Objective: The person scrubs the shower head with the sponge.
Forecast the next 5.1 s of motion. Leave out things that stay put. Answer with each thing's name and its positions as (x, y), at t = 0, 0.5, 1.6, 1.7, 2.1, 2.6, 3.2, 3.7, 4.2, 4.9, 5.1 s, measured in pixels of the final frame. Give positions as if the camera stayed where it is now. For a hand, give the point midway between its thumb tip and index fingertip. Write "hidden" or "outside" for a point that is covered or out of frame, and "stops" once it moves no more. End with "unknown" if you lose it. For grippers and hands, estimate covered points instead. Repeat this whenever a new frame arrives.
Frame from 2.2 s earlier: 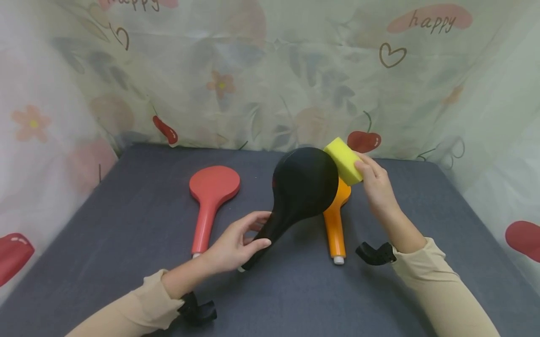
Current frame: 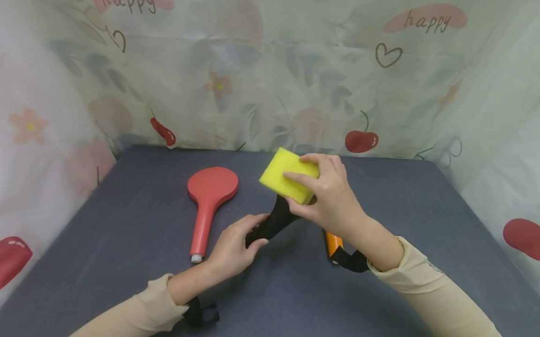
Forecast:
black shower head: (284, 210) (274, 225) (291, 196) (289, 194) (283, 189) (283, 190) (283, 194) (275, 204) (282, 210) (280, 213) (285, 207)
yellow sponge: (288, 175) (274, 192) (331, 160) (335, 161) (332, 164) (331, 164) (324, 167) (291, 182) (292, 177) (285, 184) (301, 170)
left hand: (269, 228) (271, 229) (271, 225) (271, 222) (268, 215) (271, 219) (280, 229) (282, 228) (281, 232) (277, 233) (277, 235)
right hand: (288, 187) (276, 204) (333, 164) (337, 162) (334, 165) (331, 165) (324, 169) (296, 191) (295, 185) (289, 191) (300, 177)

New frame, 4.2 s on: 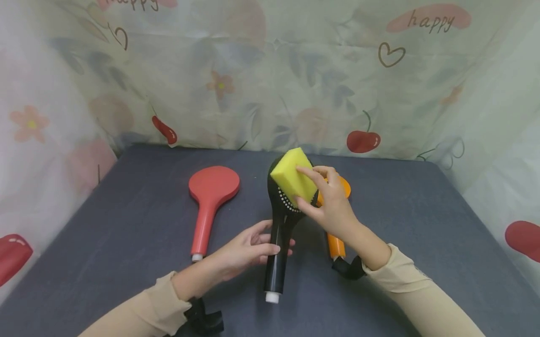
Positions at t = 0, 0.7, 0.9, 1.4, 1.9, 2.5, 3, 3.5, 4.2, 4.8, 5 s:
black shower head: (284, 210) (281, 212) (286, 207) (277, 210) (287, 203) (281, 213) (287, 201) (279, 205) (281, 197) (276, 193) (276, 193)
yellow sponge: (294, 176) (287, 183) (303, 169) (289, 187) (312, 167) (291, 191) (320, 167) (298, 190) (310, 184) (318, 180) (317, 182)
left hand: (283, 232) (278, 232) (278, 234) (277, 230) (276, 230) (275, 229) (274, 229) (272, 226) (274, 225) (269, 219) (269, 218)
right hand: (296, 184) (291, 190) (302, 177) (291, 195) (310, 175) (294, 198) (317, 175) (301, 197) (310, 192) (315, 188) (318, 186)

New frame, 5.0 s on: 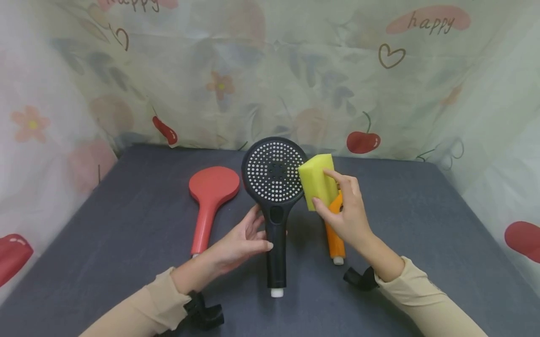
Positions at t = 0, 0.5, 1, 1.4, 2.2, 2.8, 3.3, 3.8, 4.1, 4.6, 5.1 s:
black shower head: (276, 194) (272, 200) (274, 204) (273, 200) (271, 194) (266, 191) (266, 191) (262, 189) (263, 189) (264, 190) (255, 184)
yellow sponge: (318, 182) (314, 186) (314, 188) (309, 188) (275, 246) (275, 252) (280, 224) (279, 254) (282, 241) (284, 219) (286, 248)
left hand: (269, 219) (269, 212) (261, 198) (261, 196) (257, 190) (253, 187) (252, 188) (248, 187) (249, 186) (250, 188) (244, 183)
right hand: (319, 185) (317, 191) (317, 192) (309, 195) (278, 253) (277, 260) (283, 233) (284, 260) (287, 246) (290, 226) (293, 252)

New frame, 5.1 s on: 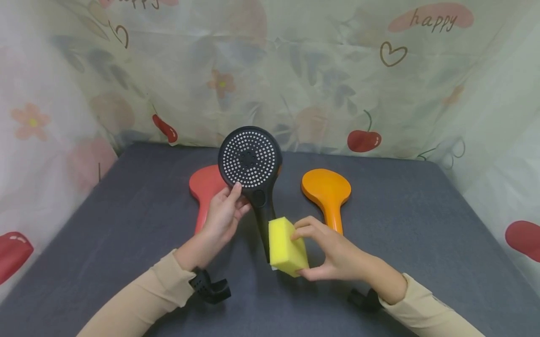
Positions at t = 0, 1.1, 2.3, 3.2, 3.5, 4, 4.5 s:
black shower head: (256, 182) (268, 189) (273, 191) (263, 186) (265, 186) (266, 186) (262, 184)
yellow sponge: (287, 246) (293, 207) (287, 213) (283, 254) (285, 231) (285, 225) (281, 249)
left hand: (244, 180) (258, 188) (268, 199) (257, 189) (260, 193) (261, 193) (260, 187)
right hand: (294, 250) (294, 215) (296, 221) (290, 255) (293, 236) (292, 231) (288, 251)

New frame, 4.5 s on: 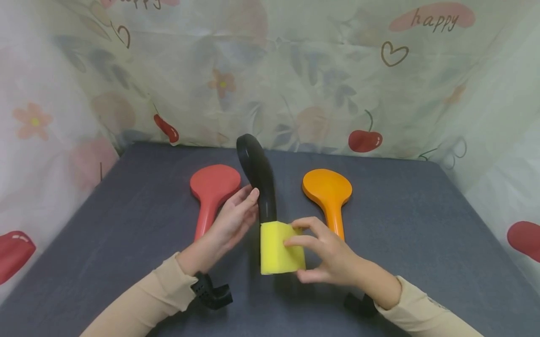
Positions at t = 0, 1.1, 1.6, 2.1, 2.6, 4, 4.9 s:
black shower head: (262, 183) (271, 190) (264, 182) (267, 184) (273, 188) (269, 179) (245, 167)
yellow sponge: (282, 248) (293, 209) (290, 234) (288, 238) (296, 204) (296, 212) (287, 233)
left hand: (261, 187) (270, 198) (264, 189) (265, 190) (271, 194) (268, 186) (249, 176)
right hand: (289, 251) (300, 216) (296, 240) (296, 241) (299, 212) (299, 216) (296, 242)

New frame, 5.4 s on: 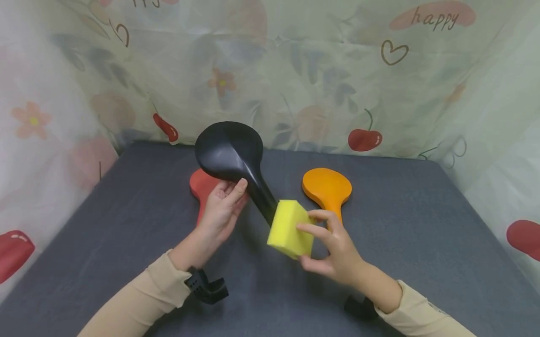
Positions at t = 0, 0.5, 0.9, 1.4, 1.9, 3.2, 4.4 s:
black shower head: (241, 167) (239, 165) (235, 164) (233, 159) (227, 156) (224, 163) (225, 163)
yellow sponge: (290, 228) (294, 221) (298, 219) (289, 232) (287, 230) (294, 219) (321, 189)
left hand: (246, 176) (243, 174) (242, 173) (239, 169) (233, 164) stops
right hand: (299, 236) (302, 227) (303, 217) (293, 221) (299, 212) (289, 234) (320, 195)

